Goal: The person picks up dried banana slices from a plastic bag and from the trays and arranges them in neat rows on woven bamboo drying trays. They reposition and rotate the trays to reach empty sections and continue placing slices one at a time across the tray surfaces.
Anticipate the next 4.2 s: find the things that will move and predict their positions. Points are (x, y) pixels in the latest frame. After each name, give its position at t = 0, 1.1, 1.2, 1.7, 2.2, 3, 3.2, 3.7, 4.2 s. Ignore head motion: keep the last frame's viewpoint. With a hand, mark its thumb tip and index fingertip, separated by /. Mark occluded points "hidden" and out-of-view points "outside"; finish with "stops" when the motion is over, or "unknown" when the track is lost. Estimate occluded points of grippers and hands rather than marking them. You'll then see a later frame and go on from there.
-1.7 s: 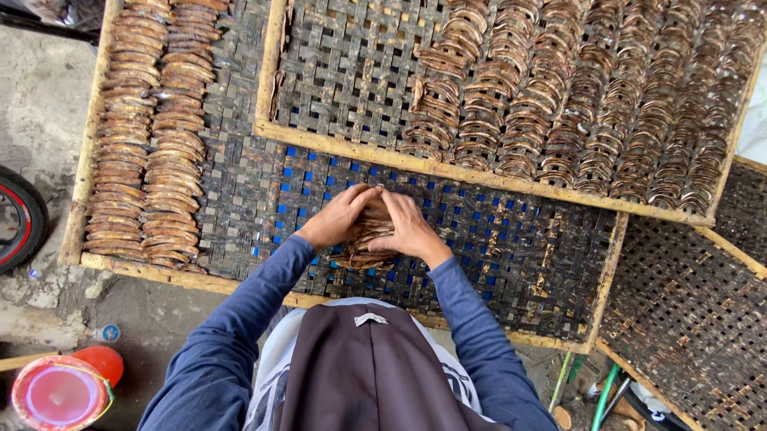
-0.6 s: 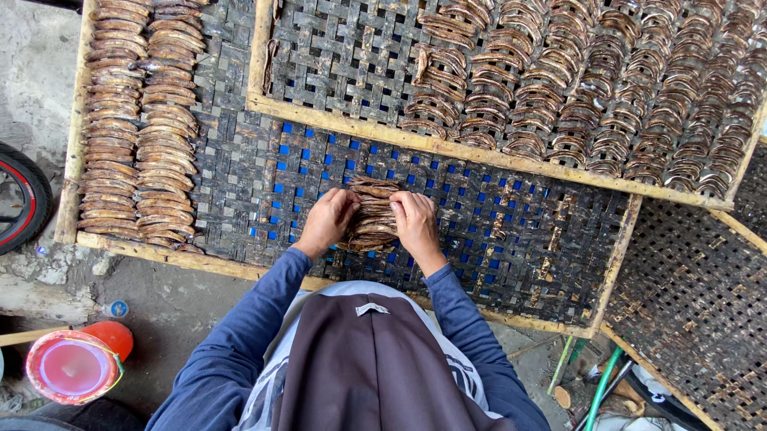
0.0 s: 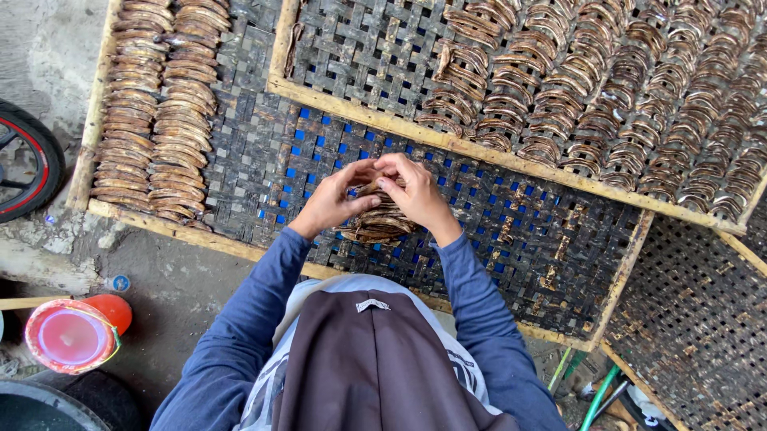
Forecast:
long dried banana slice: hidden (379, 178) (380, 168) (260, 202) (263, 198) (250, 213) stops
dried banana slice: hidden hidden hidden hidden hidden (349, 178) (278, 197) stops
dried banana slice: hidden hidden hidden hidden hidden hidden hidden (384, 189) (291, 196)
left hand: (376, 201)/(374, 163) (374, 176)/(369, 169) (365, 168)/(354, 167) (246, 205)/(239, 201) (267, 195)/(252, 177) (328, 173)/(327, 167) (262, 194)/(256, 184) (367, 201)/(361, 180) (285, 189)/(277, 174)
right hand: (380, 181)/(382, 165) (397, 179)/(394, 165) (400, 179)/(402, 162) (394, 194)/(394, 184) (395, 199)/(396, 191) (392, 176)/(386, 166) (393, 205)/(391, 192) (405, 198)/(404, 190) (423, 181)/(423, 170)

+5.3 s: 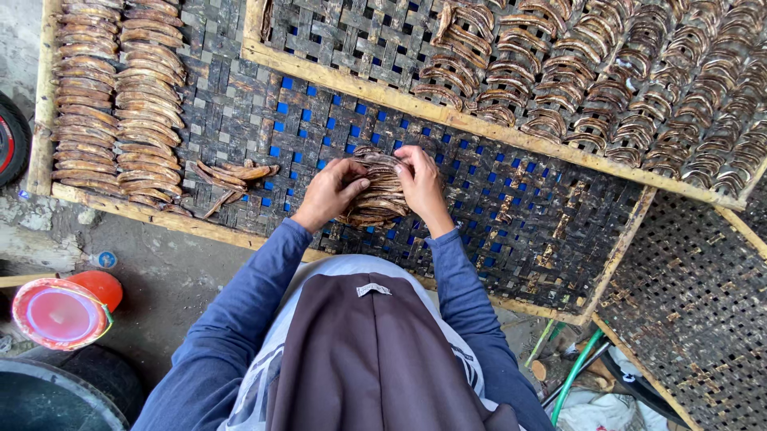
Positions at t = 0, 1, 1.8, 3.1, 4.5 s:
dried banana slice: (379, 162) (234, 166) (223, 162) hidden hidden
dried banana slice: hidden hidden (430, 160) (217, 151) (226, 147)
left hand: (364, 184)/(360, 173) (227, 171)/(225, 161) (371, 184)/(368, 177) (235, 155)/(203, 135) (243, 173)/(233, 161)
right hand: (399, 167)/(401, 154) (378, 191)/(371, 167) (420, 165)/(421, 156) (386, 166)/(390, 152) (388, 177)/(386, 172)

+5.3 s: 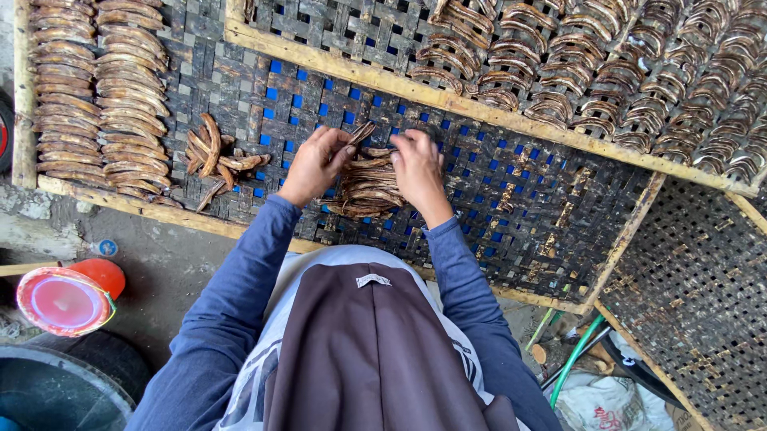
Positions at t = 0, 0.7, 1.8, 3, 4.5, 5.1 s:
dried banana slice: hidden (378, 154) (415, 142) (384, 152) hidden hidden
left hand: (352, 150)/(349, 140) (222, 166)/(203, 146) (364, 151)/(366, 133) (357, 146)/(354, 140) (381, 144)/(384, 135) (373, 143)/(375, 137)
right hand: (396, 159)/(396, 142) (389, 171)/(394, 160) (427, 152)/(428, 145) (397, 160)/(396, 156) outside (379, 158)/(375, 148)

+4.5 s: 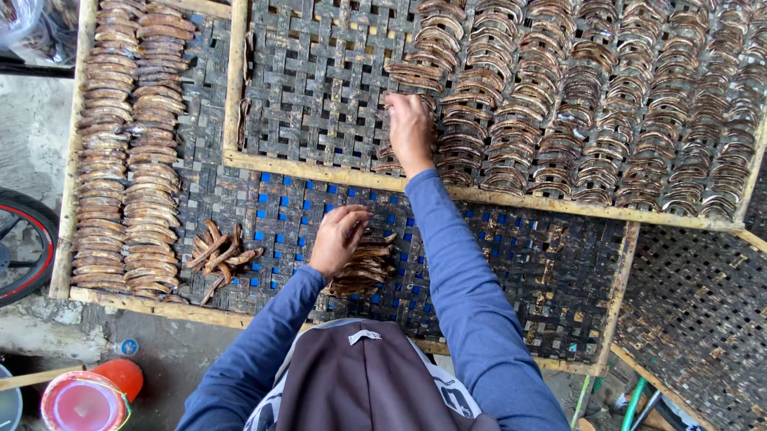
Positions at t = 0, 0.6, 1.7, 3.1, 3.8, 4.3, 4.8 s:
golden dried banana slice: hidden hidden (394, 163) (381, 193) (373, 200) (241, 238) (244, 239)
left hand: (366, 223)/(367, 215) (359, 223)/(361, 218) (383, 159)/(383, 152) (381, 182)/(375, 165) (373, 186)/(369, 177) (232, 235)/(225, 229) (266, 225)/(258, 215)
right hand: (389, 105)/(388, 94) (367, 235)/(363, 227) (408, 172)/(401, 150) (395, 193)/(405, 188) (377, 212)/(380, 205) (404, 165)/(401, 151) (415, 154)/(414, 151)

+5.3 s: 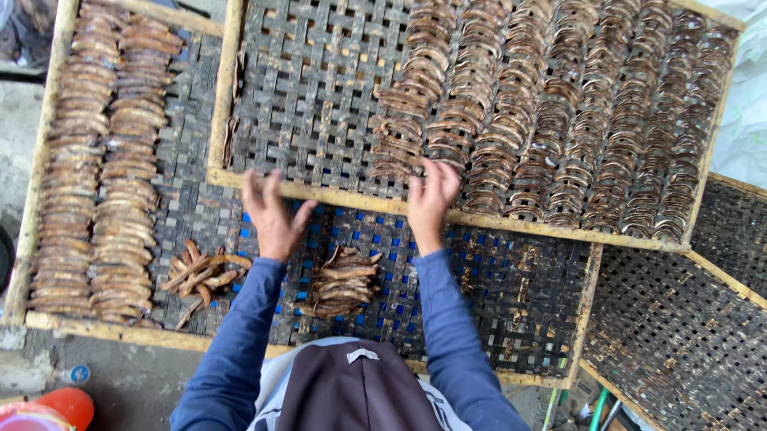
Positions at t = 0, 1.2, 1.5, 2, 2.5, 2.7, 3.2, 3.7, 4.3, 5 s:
stack of dried banana slices: (343, 283) (343, 283) (343, 283) (343, 283) (343, 283) (336, 277) (334, 279) (336, 263) (333, 264) (368, 243)
woven bamboo tray with many rows of slices: (467, 105) (455, 67) (484, 74) stops
left hand: (309, 201)/(273, 172) (207, 109)/(159, 95) (315, 168)/(288, 139) (322, 167)/(295, 139) (243, 213)/(238, 190) (199, 249)/(183, 232) (255, 267)/(208, 223) (307, 289)/(296, 259) (308, 275)/(309, 256) (319, 235)/(317, 222)
right hand: (418, 181)/(425, 166) (489, 214)/(485, 219) (427, 143)/(431, 133) (368, 142)/(374, 108) (354, 273)/(356, 242) (350, 270)/(356, 241) (338, 306)/(325, 241) (338, 277)/(334, 223) (335, 272)/(332, 224) (364, 229)/(358, 213)

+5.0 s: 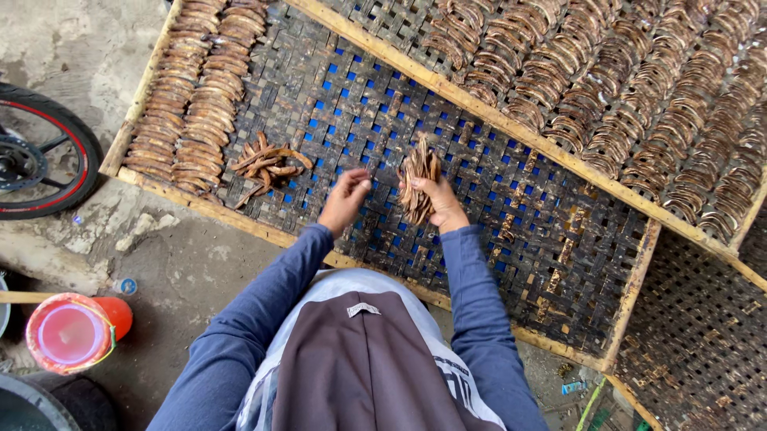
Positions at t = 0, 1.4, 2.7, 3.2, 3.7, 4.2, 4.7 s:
stack of dried banana slices: (418, 180) (201, 49) outside hidden hidden hidden hidden
left hand: (368, 183)/(368, 172) (133, 89)/(127, 74) outside outside outside (188, 158)/(190, 145) (236, 220)/(242, 206)
right hand: (412, 181)/(409, 169) (245, 63)/(241, 64) outside outside outside (339, 216)/(347, 204) (357, 271)/(359, 265)

